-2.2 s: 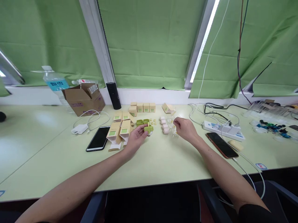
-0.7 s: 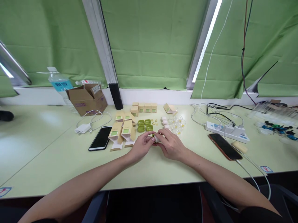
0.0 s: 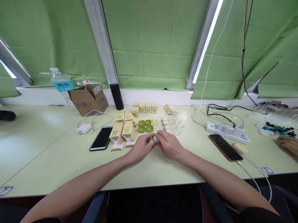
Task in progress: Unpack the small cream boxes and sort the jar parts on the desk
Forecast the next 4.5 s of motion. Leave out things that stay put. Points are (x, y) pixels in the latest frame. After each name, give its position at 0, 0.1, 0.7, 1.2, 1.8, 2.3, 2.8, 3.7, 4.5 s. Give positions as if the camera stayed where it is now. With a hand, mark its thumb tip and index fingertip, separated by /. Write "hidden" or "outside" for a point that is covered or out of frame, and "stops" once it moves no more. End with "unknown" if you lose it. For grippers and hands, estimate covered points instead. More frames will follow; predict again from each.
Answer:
green jar lid: (153, 137) (153, 137) (155, 136) (150, 130) (152, 131) (157, 138) (159, 139) (158, 141) (158, 142)
white jar insert: (156, 139) (157, 138) (162, 132) (169, 137) (170, 136) hidden hidden hidden hidden
left hand: (154, 141)/(158, 142) (155, 138)/(159, 140) (156, 140)/(156, 134) (152, 134)/(151, 126) (152, 136)/(152, 128) (159, 145)/(157, 133) (155, 137)/(155, 144) (155, 137)/(156, 147) (155, 139)/(154, 147)
right hand: (158, 141)/(153, 136) (158, 140)/(154, 135) (163, 135)/(161, 130) (170, 140)/(169, 137) (171, 139)/(169, 133) (159, 142)/(155, 132) (161, 143)/(159, 134) (160, 144)/(159, 136) (161, 144)/(157, 136)

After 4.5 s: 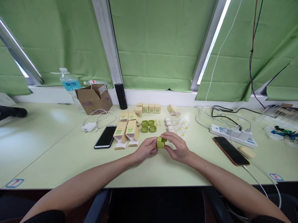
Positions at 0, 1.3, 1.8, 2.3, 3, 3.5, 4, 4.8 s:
green jar lid: (161, 142) (162, 142) (161, 141) (160, 144) (156, 140) (147, 121) (145, 114) (146, 118)
small yellow spoon: hidden (159, 137) (162, 137) (162, 139) (162, 143) (161, 125) hidden hidden
left hand: (159, 139)/(157, 147) (161, 141)/(166, 141) (162, 142)/(166, 139) (165, 148)/(167, 140) (159, 144)/(158, 139) (148, 128)/(146, 125) (144, 119)/(142, 121) (144, 119)/(144, 118)
right hand: (164, 145)/(161, 137) (166, 141)/(162, 138) (166, 140)/(161, 142) (165, 144)/(160, 145) (165, 143)/(165, 146) (165, 127)/(163, 130) (164, 125)/(161, 127) (163, 142)/(162, 147)

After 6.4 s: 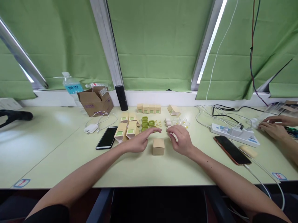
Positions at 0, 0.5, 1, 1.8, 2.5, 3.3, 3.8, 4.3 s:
small cream box: (159, 147) (158, 144) (159, 143) (159, 144) (158, 142) (156, 143) (155, 143) (149, 129)
green jar lid: hidden hidden hidden hidden (158, 141) (160, 140) (162, 143) (168, 133)
left hand: (149, 143)/(162, 133) (157, 152)/(156, 132) (159, 151)/(158, 137) (156, 151)/(161, 140) (155, 149)/(161, 136) (156, 149)/(161, 135) (155, 149)/(163, 136) (145, 136)/(148, 122)
right hand: (171, 133)/(167, 134) (160, 146)/(158, 139) (161, 146)/(156, 136) (167, 145)/(160, 133) (173, 136)/(165, 137) (161, 143)/(165, 144) (163, 140)/(164, 144) (171, 128)/(173, 132)

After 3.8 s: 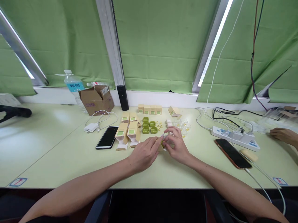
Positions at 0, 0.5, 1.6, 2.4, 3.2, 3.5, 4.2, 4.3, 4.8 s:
small cream box: (156, 144) (150, 130) (162, 136) (162, 134) (162, 136) (163, 135) (162, 138) (161, 137) (156, 130)
green jar lid: (163, 144) (169, 134) (162, 149) stops
clear plastic jar: hidden (165, 135) (162, 155) stops
left hand: (156, 150)/(164, 137) (146, 137)/(149, 123) (155, 134)/(160, 123) (157, 144)/(160, 127) (158, 150)/(160, 130) (158, 146)/(160, 129) (165, 157)/(160, 132) (163, 150)/(159, 132) (155, 133)/(155, 132)
right hand: (164, 142)/(165, 145) (173, 130)/(174, 134) (169, 135)/(162, 130) (167, 136)/(163, 129) (167, 135)/(166, 131) (168, 135)/(166, 130) (166, 135)/(167, 133) (166, 135)/(167, 133) (163, 141)/(168, 129)

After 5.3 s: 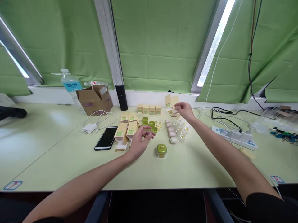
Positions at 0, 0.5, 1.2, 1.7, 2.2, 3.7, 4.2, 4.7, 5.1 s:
small cream box: (172, 105) (166, 110) stops
green jar lid: (162, 149) (162, 149) (162, 149) (162, 147) (161, 142) (155, 131) (156, 132) (157, 137) (159, 137)
clear plastic jar: (162, 155) (162, 155) (162, 155) (161, 153) (161, 148) (190, 134) stops
white jar insert: hidden hidden hidden hidden hidden hidden (155, 137) (157, 141) (160, 140)
left hand: (154, 133)/(151, 130) (153, 136)/(153, 133) (150, 152)/(161, 136) (160, 155)/(162, 139) (159, 149)/(160, 136) (153, 134)/(151, 127) (156, 135)/(153, 129) (161, 141)/(156, 139) (158, 141)/(158, 134)
right hand: (175, 108)/(175, 107) (167, 109)/(169, 109) (175, 117)/(173, 116) (164, 142)/(164, 143) (163, 139)/(162, 141) (197, 134)/(195, 136) (175, 130)/(174, 130) (160, 143)/(156, 140) (163, 143)/(157, 136)

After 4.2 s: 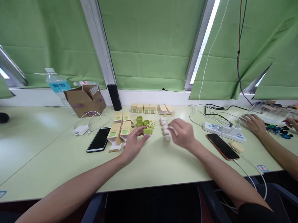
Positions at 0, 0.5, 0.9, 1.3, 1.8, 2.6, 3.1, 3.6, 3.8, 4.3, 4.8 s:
green jar lid: (148, 131) (150, 136) (151, 136) (150, 138) (150, 139) (151, 138) (151, 136) (149, 133) (149, 134) (149, 134) (153, 139)
white jar insert: (149, 136) (151, 140) (154, 139) (153, 141) (154, 142) (155, 137) (162, 129) (169, 142) (169, 143) (169, 143) hidden
left hand: (150, 134)/(147, 128) (155, 140)/(150, 138) (152, 140)/(152, 133) (154, 141)/(156, 132) (155, 141)/(157, 136) (155, 141)/(155, 133) (153, 139)/(152, 133) (151, 136)/(149, 128) (151, 137)/(149, 128) (151, 138)/(149, 129) (155, 144)/(154, 133)
right hand: (169, 128)/(167, 128) (154, 142)/(150, 139) (157, 141)/(151, 135) (157, 142)/(150, 135) (156, 144)/(151, 138) (156, 141)/(152, 134) (162, 132)/(161, 127) (169, 147)/(169, 142) (170, 149)/(169, 140) (171, 148)/(168, 139) (154, 143)/(151, 132)

